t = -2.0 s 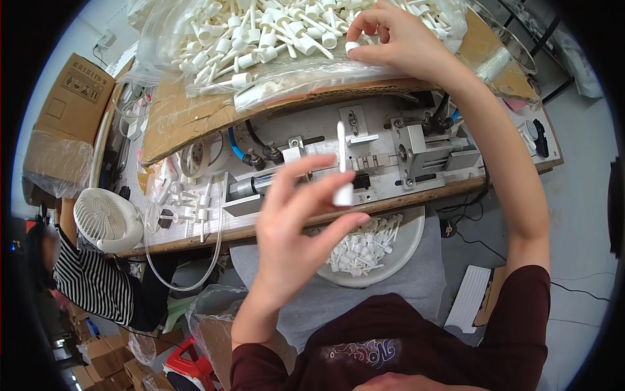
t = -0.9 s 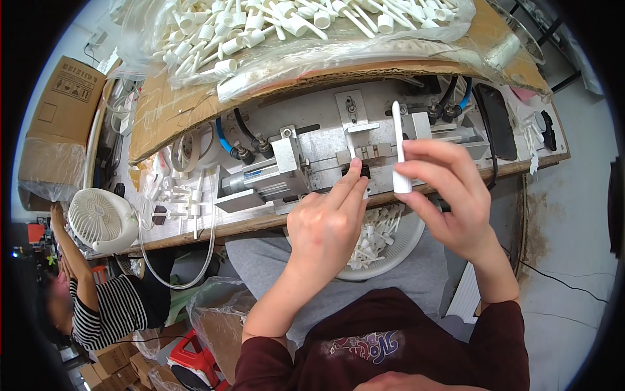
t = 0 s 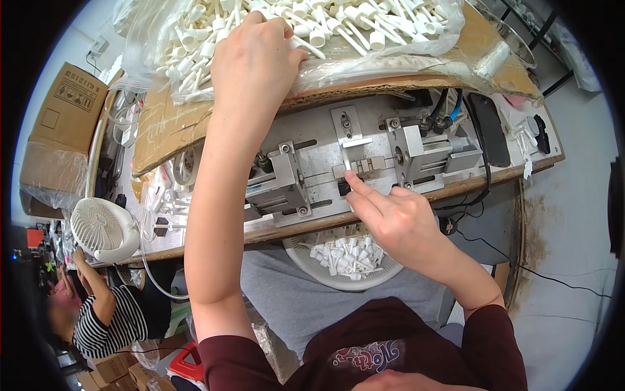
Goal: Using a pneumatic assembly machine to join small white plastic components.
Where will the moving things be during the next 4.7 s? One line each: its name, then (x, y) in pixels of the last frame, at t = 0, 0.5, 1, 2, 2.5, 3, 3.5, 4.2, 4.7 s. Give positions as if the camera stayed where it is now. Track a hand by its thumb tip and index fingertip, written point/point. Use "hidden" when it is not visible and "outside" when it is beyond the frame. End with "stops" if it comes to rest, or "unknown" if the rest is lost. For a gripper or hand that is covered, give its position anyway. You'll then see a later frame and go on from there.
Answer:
white plastic applicator cap: (348, 167) (347, 204) hidden hidden hidden hidden hidden hidden hidden
white plastic applicator cap: (305, 46) (298, 69) (338, 178) (350, 170) hidden hidden hidden hidden hidden
bunch of white plastic applicator caps: hidden hidden (373, 23) (408, 14) (396, 194) (418, 200) (419, 204) (419, 200) (425, 198)
white plastic applicator cap: hidden hidden hidden hidden (379, 204) (350, 175) (350, 174) hidden hidden
white plastic applicator cap: hidden hidden hidden hidden hidden hidden hidden (349, 172) (351, 186)
left hand: (294, 52)/(283, 37) (297, 81)/(291, 67) (340, 217)/(350, 195) (357, 212)/(357, 194) (366, 234)/(370, 207) (357, 216)/(360, 198) (360, 219)/(364, 197) (355, 211)/(357, 194) (380, 249)/(389, 211)
right hand: (369, 213)/(364, 202) (388, 115)/(392, 94) (381, 36)/(393, 26) outside (383, 203)/(375, 204) (407, 198)/(405, 195) (409, 194)/(406, 196) (408, 200)/(401, 193) (419, 196)/(404, 191)

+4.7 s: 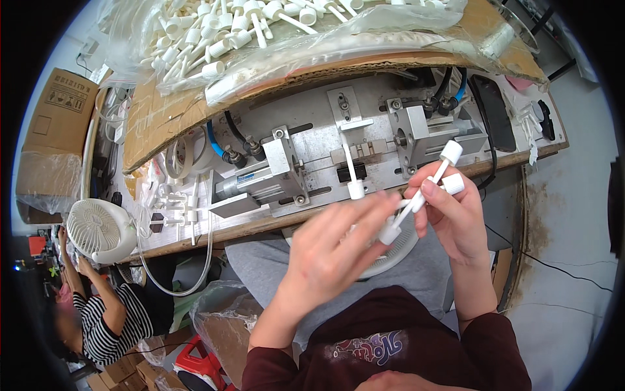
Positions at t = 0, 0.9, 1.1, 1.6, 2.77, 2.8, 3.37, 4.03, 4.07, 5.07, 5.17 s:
bunch of white plastic applicator caps: (432, 184) (450, 209) (428, 209) (429, 191) (348, 155) (349, 155) (350, 201) hidden hidden hidden hidden
white plastic applicator cap: (395, 225) (350, 157) (353, 172) hidden hidden hidden hidden hidden hidden hidden hidden
white plastic applicator cap: hidden hidden (417, 231) (350, 161) hidden hidden hidden hidden hidden hidden hidden
round white plastic basket: (376, 249) (376, 249) (376, 249) (376, 249) (344, 239) (345, 239) (348, 236) (350, 229) (352, 227) (356, 218) (356, 219)
left hand: (385, 239)/(394, 199) (357, 200)/(359, 179) (386, 235)/(381, 202) (358, 202)/(359, 182) (366, 271)/(367, 254) (366, 269)/(367, 252) (361, 275)/(363, 270) (350, 277)/(351, 274) (350, 278)/(351, 274) (337, 281)/(344, 269) (337, 281)/(344, 268)
right hand: (426, 182)/(409, 176) (422, 196)/(426, 176) (419, 214)/(417, 183) (392, 216)/(419, 169) (368, 205)/(361, 186) (368, 204)/(359, 185) (359, 230)/(359, 215) (348, 247)/(325, 228) (347, 245)/(327, 224) (325, 233)/(320, 220) (326, 233)/(321, 220)

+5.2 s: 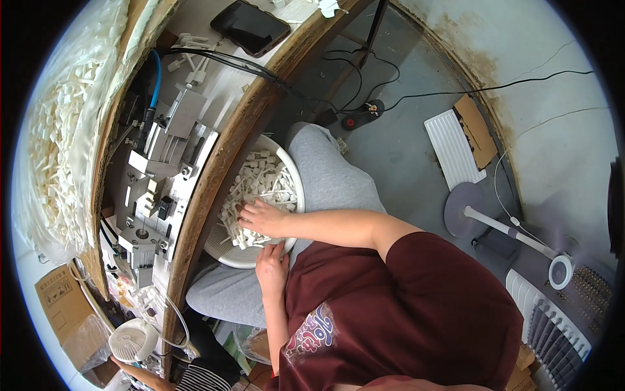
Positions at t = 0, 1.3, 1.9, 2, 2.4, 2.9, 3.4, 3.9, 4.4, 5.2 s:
round white plastic basket: (256, 201) (233, 231) (189, 261) stops
white plastic applicator cap: hidden hidden (69, 171) (101, 223) (145, 248) (165, 200) (160, 198) (159, 198) hidden hidden
bunch of white plastic applicator caps: hidden hidden hidden hidden hidden (91, 132) (76, 115) (66, 126) (152, 221) (179, 188)
white plastic applicator cap: hidden hidden hidden hidden hidden hidden hidden hidden (147, 239) (152, 205)
left hand: (284, 257)/(281, 243) (292, 245)/(279, 227) (234, 255)/(210, 244) (190, 262)/(161, 250) (170, 256)/(145, 253) (193, 220)/(177, 212) (188, 214)/(172, 206) (187, 214)/(171, 207) (167, 234)/(148, 237) (184, 221)/(172, 210)
right hand: (253, 227)/(241, 221) (85, 169)/(75, 157) (76, 168)/(72, 163) (99, 210)/(93, 209) (80, 191)/(68, 192) (99, 133)/(95, 115) (79, 114)/(85, 100) (68, 133)/(73, 124) (163, 228)/(146, 219) (176, 204)/(173, 195)

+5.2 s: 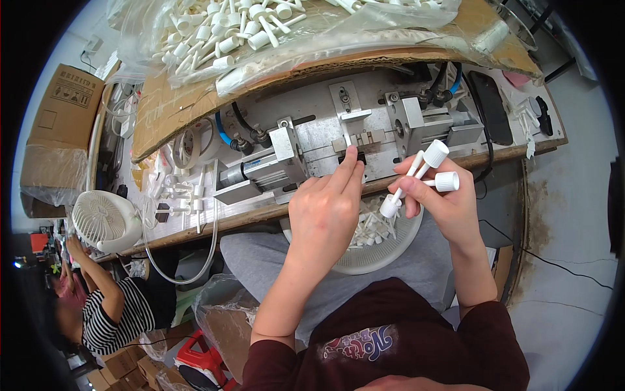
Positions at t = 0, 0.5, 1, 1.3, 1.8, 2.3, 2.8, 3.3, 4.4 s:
bunch of white plastic applicator caps: (422, 174) (421, 170) (444, 189) (423, 204) (437, 188) (420, 173) (350, 150) (348, 141) hidden
white plastic applicator cap: (349, 144) (351, 165) hidden hidden hidden hidden hidden hidden hidden
white plastic applicator cap: (398, 194) (386, 193) (349, 144) (349, 145) hidden hidden hidden hidden hidden
white plastic applicator cap: hidden hidden hidden (416, 211) (352, 156) (347, 144) (352, 204) hidden hidden
bunch of white plastic applicator caps: hidden hidden hidden hidden hidden hidden hidden (298, 0) (331, 171)
left hand: (354, 187)/(356, 168) (381, 229)/(387, 202) (359, 186)/(360, 166) (371, 200)/(367, 172) (363, 195)/(360, 175) (361, 187)/(359, 166) (255, 10)/outside outside (315, 154)/(338, 149)
right hand: (404, 180)/(397, 167) (400, 176)/(391, 170) (408, 183)/(405, 168) (409, 191)/(409, 166) (410, 183)/(421, 149) (400, 209)/(419, 174) (373, 192)/(368, 179) (360, 188)/(358, 173) (348, 219)/(350, 193)

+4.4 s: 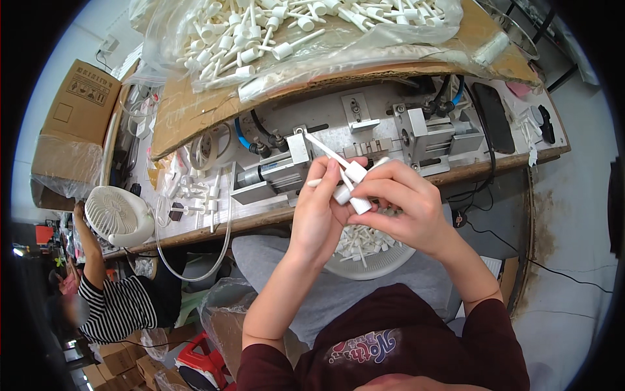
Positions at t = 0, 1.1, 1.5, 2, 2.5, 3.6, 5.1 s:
bunch of white plastic applicator caps: (342, 176) (312, 218) (319, 221) (323, 220) (327, 220) (314, 220) (360, 150)
white plastic applicator cap: (355, 196) (362, 164) (358, 156) (361, 167) hidden hidden hidden
white plastic applicator cap: hidden hidden hidden hidden (340, 210) (358, 176) hidden
left hand: (328, 159)/(348, 155) (288, 212)/(317, 213) (300, 209)/(328, 198) (317, 208)/(334, 186) (329, 216)/(337, 192) (326, 209)/(341, 194) (369, 194)/(366, 176)
right hand: (356, 220)/(359, 195) (367, 203)/(367, 183) (368, 196)/(366, 177) (359, 229)/(355, 208) (379, 198)/(373, 181) (376, 215)/(365, 196) (360, 20)/(372, 8)

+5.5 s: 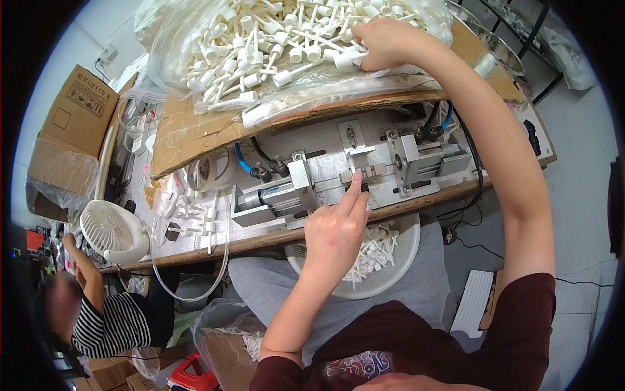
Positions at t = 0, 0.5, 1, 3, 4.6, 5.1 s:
bunch of white plastic applicator caps: (352, 59) (362, 32) (355, 148) (409, 198) (360, 187) hidden
white plastic applicator cap: hidden hidden hidden hidden (303, 110) (350, 180)
left hand: (364, 214)/(363, 197) (365, 215)/(363, 199) (335, 164)/(332, 126) (364, 220)/(364, 202) (318, 127)/(303, 100) (361, 219)/(360, 202)
right hand: (369, 63)/(367, 45) (367, 22)/(378, 15) (350, 114)/(368, 99) (400, 225)/(403, 196) (371, 150)/(375, 128) (351, 62)/(342, 44)

